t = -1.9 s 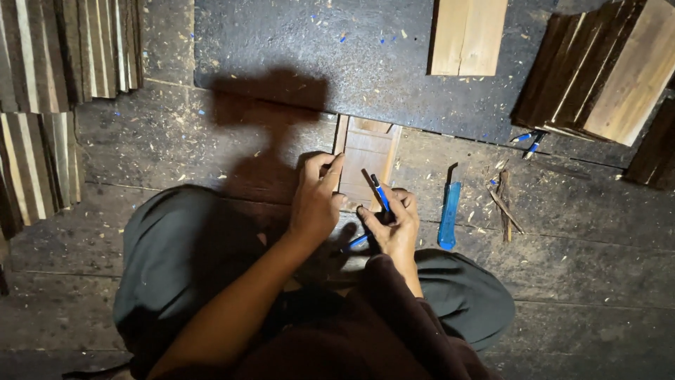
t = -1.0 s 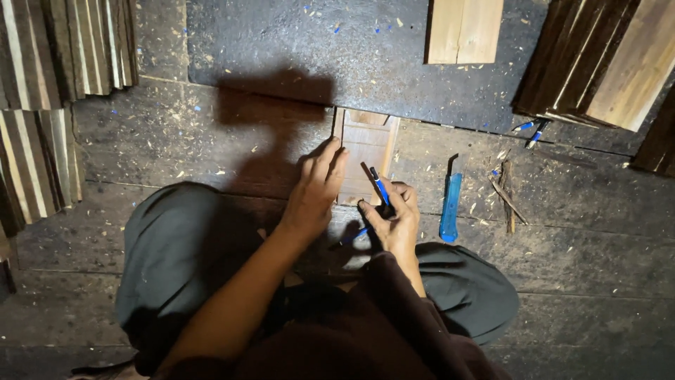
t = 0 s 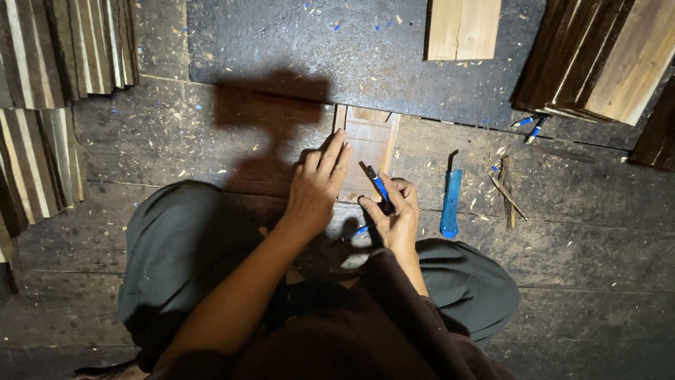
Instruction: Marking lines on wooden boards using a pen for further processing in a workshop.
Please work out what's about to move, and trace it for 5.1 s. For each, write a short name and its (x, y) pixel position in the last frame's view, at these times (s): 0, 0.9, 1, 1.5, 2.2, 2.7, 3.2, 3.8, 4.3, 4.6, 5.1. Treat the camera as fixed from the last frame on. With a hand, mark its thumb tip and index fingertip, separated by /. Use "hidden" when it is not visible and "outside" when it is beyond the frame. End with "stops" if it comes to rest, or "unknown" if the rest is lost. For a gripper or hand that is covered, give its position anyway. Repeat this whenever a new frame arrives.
blue pen with black end: (380, 187) (378, 185) (377, 185) (378, 183) (464, 194) (418, 192) (422, 168) (430, 140) (420, 176) (417, 203) (412, 193)
left hand: (326, 185)/(348, 148) (328, 177)/(347, 148) (328, 180)/(347, 148) (324, 199)/(347, 148) (344, 175)/(344, 143) (355, 187)/(361, 159) stops
right hand: (359, 201)/(380, 175) (361, 202)/(381, 175) (361, 201)/(380, 175) (362, 201)/(382, 173) (451, 189)/(442, 191) (411, 183)/(417, 179) (408, 152)/(408, 157) (417, 127)/(417, 134) (406, 160)/(409, 175) (405, 190)/(409, 195) (404, 180)/(402, 185)

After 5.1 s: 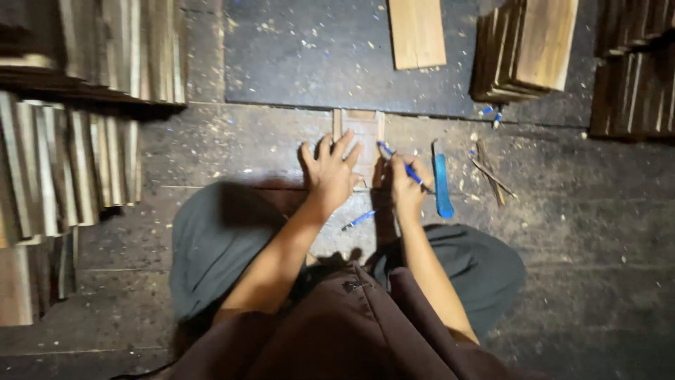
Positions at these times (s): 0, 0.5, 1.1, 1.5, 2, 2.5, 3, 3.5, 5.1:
blue pen with black end: (405, 168) (408, 206) (412, 213) (367, 205) (341, 147) (341, 181) (340, 143) hidden (389, 134)
left hand: (359, 178)/(359, 148) (361, 177)/(362, 144) (359, 177)/(359, 148) (351, 139)/(354, 140) (357, 126)/(372, 50) (360, 134)/(364, 44) (357, 131)/(366, 45) (352, 120)/(368, 48) (353, 172)/(358, 141)
right hand: (396, 158)/(395, 163) (400, 198)/(400, 205) (391, 206)/(391, 209) (358, 200)/(355, 194) (337, 149)/(338, 166) (334, 180)/(335, 161) (330, 160)/(335, 148) (342, 146)/(336, 153) (377, 123)/(382, 123)

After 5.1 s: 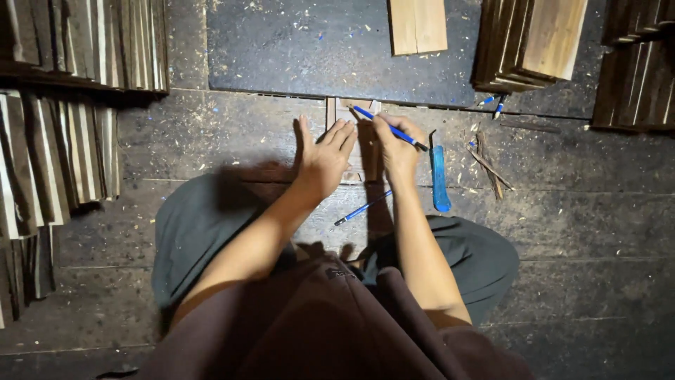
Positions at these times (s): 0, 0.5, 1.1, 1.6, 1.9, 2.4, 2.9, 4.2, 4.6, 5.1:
blue pen with black end: (388, 127) (377, 116) (382, 103) (401, 73) (394, 84) (383, 101) (372, 100) (364, 215) (371, 211) (338, 242)
left hand: (350, 166)/(355, 133) (350, 166)/(352, 138) (350, 165)/(355, 134) (348, 147)/(356, 129) (350, 170)/(354, 140) (348, 169)/(354, 134) (350, 149)/(355, 136) (346, 144)/(357, 127) (345, 143)/(357, 127) (369, 159)/(363, 136)
right hand: (376, 115)/(381, 114) (359, 107)/(363, 108) (362, 98)/(365, 102) (380, 86)/(388, 87) (368, 108)/(367, 98) (362, 96)/(366, 100) (378, 106)/(372, 99) (356, 206)/(355, 201) (365, 201)/(365, 206) (338, 224)/(337, 229)

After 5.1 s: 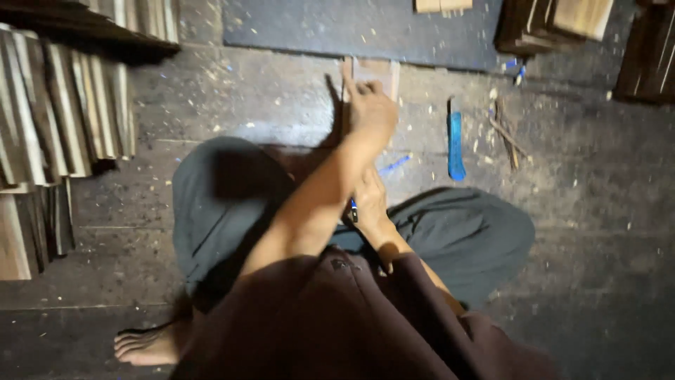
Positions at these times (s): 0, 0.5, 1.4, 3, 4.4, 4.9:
blue pen with black end: (353, 207) (343, 96) (384, 166) (424, 161) (561, 46) (571, 60)
thin brown notched template: (372, 76) (372, 76) (372, 76) (424, 130) (425, 119) (425, 119)
pale pinkish wooden board: (372, 76) (372, 76) (372, 76) (64, 272) outside (12, 246)
golden brown wooden board: (581, 17) (581, 17) (581, 17) (581, 17) outside outside
left hand: (383, 126)/(378, 102) (397, 102)/(387, 99) (359, 101)/(360, 92) (107, 303)/(18, 262) (25, 246)/outside (222, 191)/(205, 171)
right hand: (353, 190)/(352, 194) (334, 190)/(339, 187) (378, 166)/(387, 148) (404, 140)/(432, 133) (532, 24)/(602, 17) (551, 21)/(597, 12)

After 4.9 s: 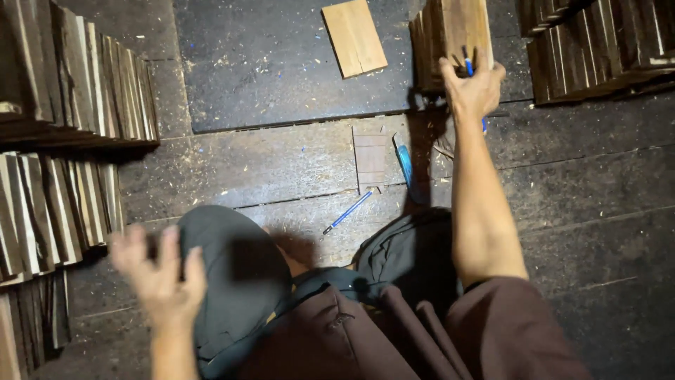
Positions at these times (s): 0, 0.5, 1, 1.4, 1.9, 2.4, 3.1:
blue pen with black end: (474, 87) (373, 208) (352, 216) (361, 191) (340, 201) (384, 189) (341, 187)
thin brown notched template: (369, 159) (369, 159) (369, 159) (369, 159) (369, 159) (368, 154) (325, 162)
golden brown wooden board: (466, 30) (354, 133) (321, 152) (317, 150) (301, 162) (306, 160) (307, 157)
left hand: (192, 249)/(173, 232) (324, 189)/(313, 160) (314, 181)/(298, 158) (313, 175)/(306, 156) (294, 172)/(290, 164) (299, 179)/(284, 153) (309, 205)/(287, 152)
right hand: (445, 63)/(479, 49) (407, 159)/(364, 163) (372, 170)/(334, 181) (345, 179)/(341, 183) (332, 199)/(331, 185) (353, 181)/(376, 161) (320, 191)/(339, 168)

